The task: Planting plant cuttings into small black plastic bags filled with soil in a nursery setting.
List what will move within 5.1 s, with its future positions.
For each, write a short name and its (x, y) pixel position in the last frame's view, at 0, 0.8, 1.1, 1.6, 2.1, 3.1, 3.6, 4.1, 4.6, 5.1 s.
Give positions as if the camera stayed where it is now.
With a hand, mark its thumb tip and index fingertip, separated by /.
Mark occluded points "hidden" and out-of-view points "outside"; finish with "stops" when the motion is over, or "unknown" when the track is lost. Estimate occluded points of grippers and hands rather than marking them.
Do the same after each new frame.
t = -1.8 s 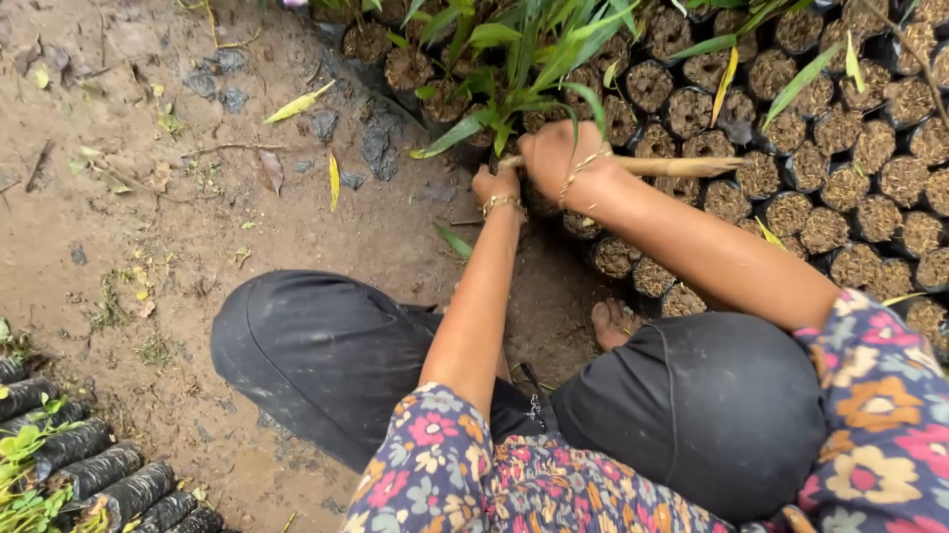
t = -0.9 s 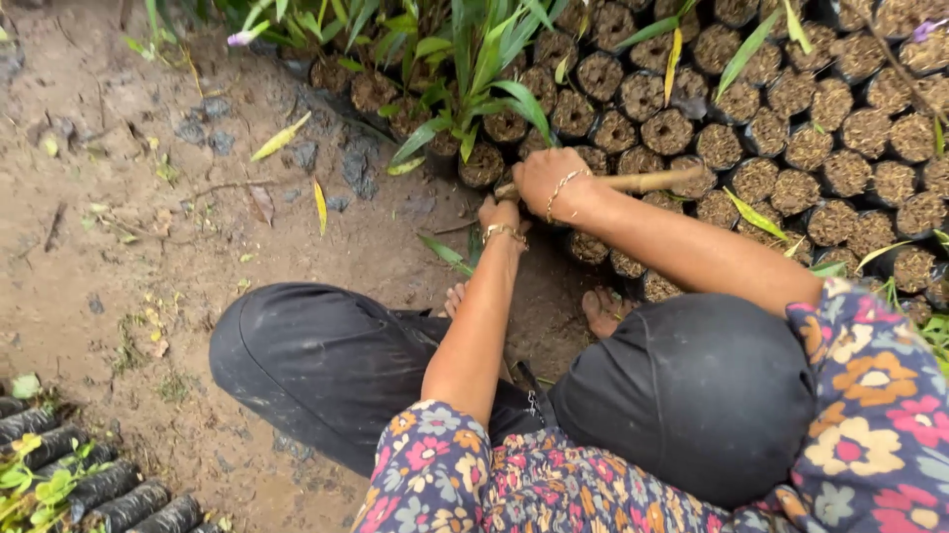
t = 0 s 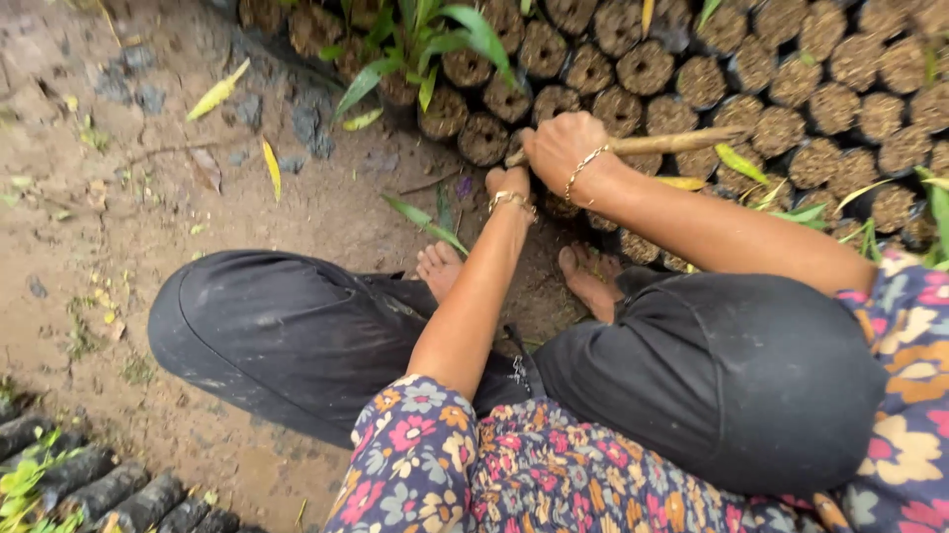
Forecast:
forked wooden stick: (630, 145) (737, 153) (704, 199) (672, 200) (718, 169) (827, 192) stops
large bunch of leafy cuttings: hidden hidden hidden hidden hidden (851, 424) (851, 424) (851, 424) (897, 433) outside
left hand: (520, 165)/(510, 172) (521, 165)/(484, 187) (555, 191)/(532, 202) (546, 197)/(548, 188) (549, 189)/(545, 196) (607, 178)/(613, 174) outside (751, 424)/(864, 357) (729, 417)/(743, 394) outside
right hand: (540, 142)/(551, 149) (601, 182)/(622, 170) (592, 202)/(605, 199) (581, 200)/(594, 195) (600, 205)/(618, 194) outside/(928, 100) (837, 436)/(867, 376) (761, 469)/(701, 431) (820, 368)/(786, 353) outside

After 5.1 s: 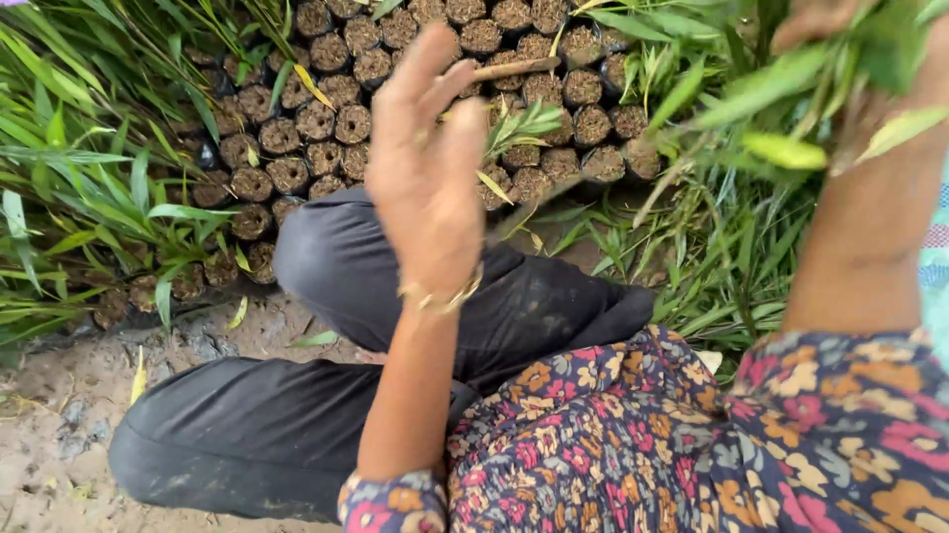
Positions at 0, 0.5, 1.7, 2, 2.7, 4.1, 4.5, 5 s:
large bunch of leafy cuttings: (823, 89) hidden outside stops
small bunch of leafy cuttings: hidden hidden (535, 75) (569, 22) outside (596, 11) outside outside
left hand: (483, 111)/(434, 32) (408, 61)/(368, 11) (536, 181)/(525, 176) (551, 138)/(554, 145) (478, 86)/(499, 78) (538, 141)/(542, 111) (312, 154)/(272, 104) (106, 228)/(37, 231)

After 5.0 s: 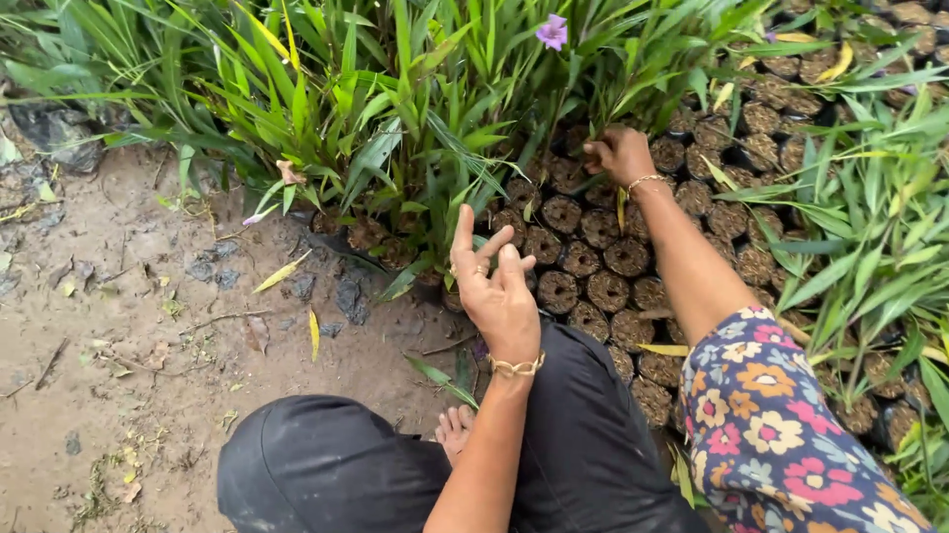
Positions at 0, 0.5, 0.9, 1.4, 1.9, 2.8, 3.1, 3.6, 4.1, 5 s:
small bunch of leafy cuttings: (630, 81) (610, 109) (629, 114) (629, 114) (629, 114) (629, 114) (629, 114) (629, 114) (629, 114) hidden
small bunch of leafy cuttings: hidden hidden hidden outside outside outside outside outside (699, 129) (663, 133)
left hand: (502, 250)/(462, 210) (503, 240)/(463, 204) (662, 304)/(638, 250) (837, 464)/(840, 445) (804, 441)/(806, 435) (812, 429)/(822, 430) (786, 431)/(787, 432) (729, 400)/(736, 357) (597, 290)/(555, 239) (653, 285)/(624, 230)
right hand: (584, 151)/(594, 157) (568, 189)/(586, 174) (591, 193)/(595, 177) (906, 407)/(903, 408) (944, 458)/outside outside outside/(913, 394) (810, 343)/(793, 337) (633, 184)/(648, 206) (597, 209)/(616, 196)

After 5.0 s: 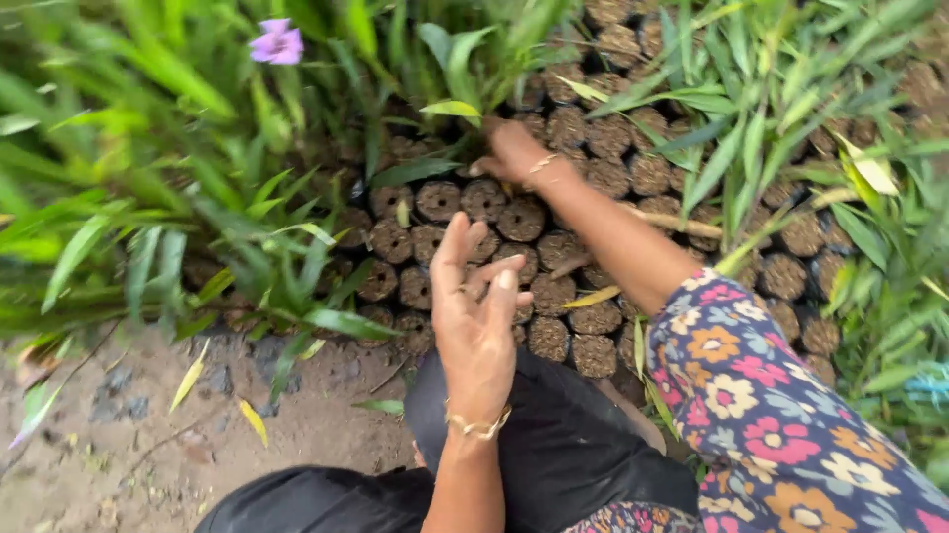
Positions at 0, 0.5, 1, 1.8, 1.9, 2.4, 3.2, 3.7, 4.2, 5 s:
small bunch of leafy cuttings: hidden hidden hidden (771, 235) (783, 270) (675, 102) (660, 135) (666, 122) (498, 91) (383, 114)
left hand: (503, 275)/(456, 220) (697, 337)/(680, 263) (677, 323)/(684, 291) (673, 316)/(726, 258) (670, 316)/(732, 264) (611, 281)/(609, 283) (642, 285)/(662, 260) (645, 317)/(638, 277) (471, 323)/(373, 320) (450, 293)/(394, 265)
right hand: (470, 166)/(485, 143) (643, 160)/(668, 128) (930, 297)/(904, 280) (822, 281)/(803, 262) (863, 310)/(838, 292) (670, 81)/(680, 90) (702, 264)/(693, 242) (665, 297)/(660, 279) (470, 218)/(466, 214) (394, 201)/(392, 198)

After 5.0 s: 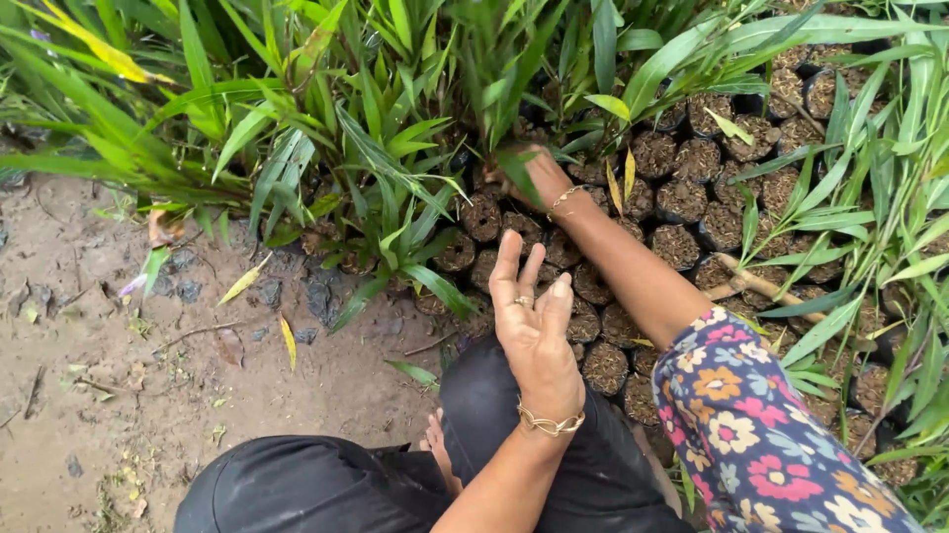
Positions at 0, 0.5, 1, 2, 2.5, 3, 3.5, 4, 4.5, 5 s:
small bunch of leafy cuttings: (504, 89) (514, 114) (524, 108) (524, 108) (524, 108) (524, 108) hidden hidden hidden hidden
small bunch of leafy cuttings: hidden hidden (756, 184) (772, 172) (875, 225) (849, 180) (566, 72) (576, 73) (558, 87) (549, 74)
left hand: (565, 285)/(512, 240) (625, 312)/(583, 259) (758, 342)/(737, 316) (806, 350)/(806, 339) (809, 391)/(825, 375) (769, 362)/(795, 334) (557, 197)/(543, 148) (559, 162)/(550, 132) (563, 174)/(553, 153) (660, 259)/(631, 191)
right hand: (492, 176)/(490, 174) (516, 198)/(512, 177) (782, 272)/(779, 276) outside (938, 387)/(936, 368) (827, 381)/(841, 375) (553, 200)/(566, 211) (555, 185)/(563, 194) (559, 197)/(561, 202) (685, 223)/(691, 205)

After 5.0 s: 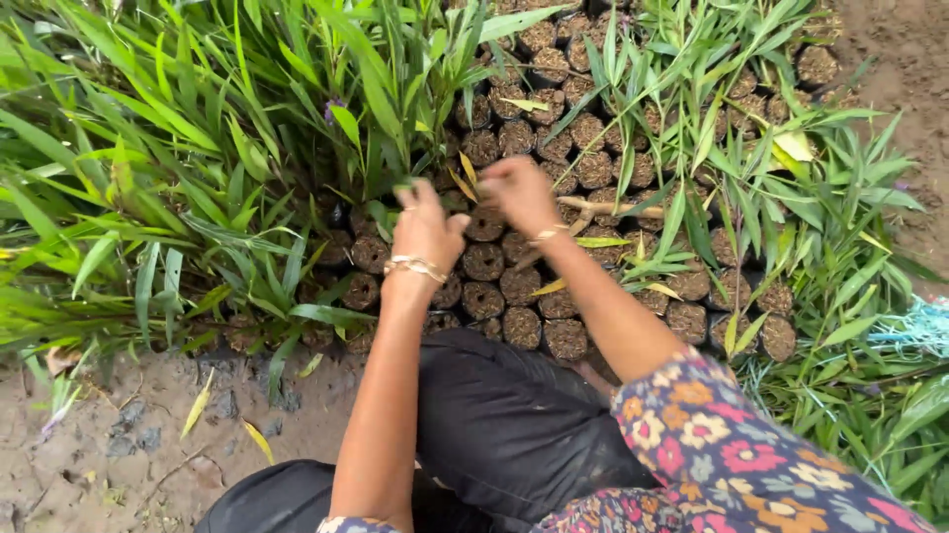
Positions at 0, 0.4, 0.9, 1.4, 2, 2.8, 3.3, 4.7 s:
small bunch of leafy cuttings: hidden (601, 114) (573, 114) (669, 143) (470, 193) (263, 190) (296, 189) (307, 217)
left hand: (468, 220)/(423, 184) (532, 212)/(513, 210) (551, 216)/(565, 207) (596, 245)/(610, 232) (483, 236)/(463, 191) (293, 232)/(287, 219) (317, 249)/(310, 248) (519, 230)/(526, 209)
right hand: (487, 187)/(487, 172) (531, 172)/(535, 184) (648, 177)/(646, 182) (647, 176)/(645, 185) (486, 244)/(485, 244) (336, 256)/(339, 252) (337, 265)/(343, 267) (723, 159)/(716, 159)

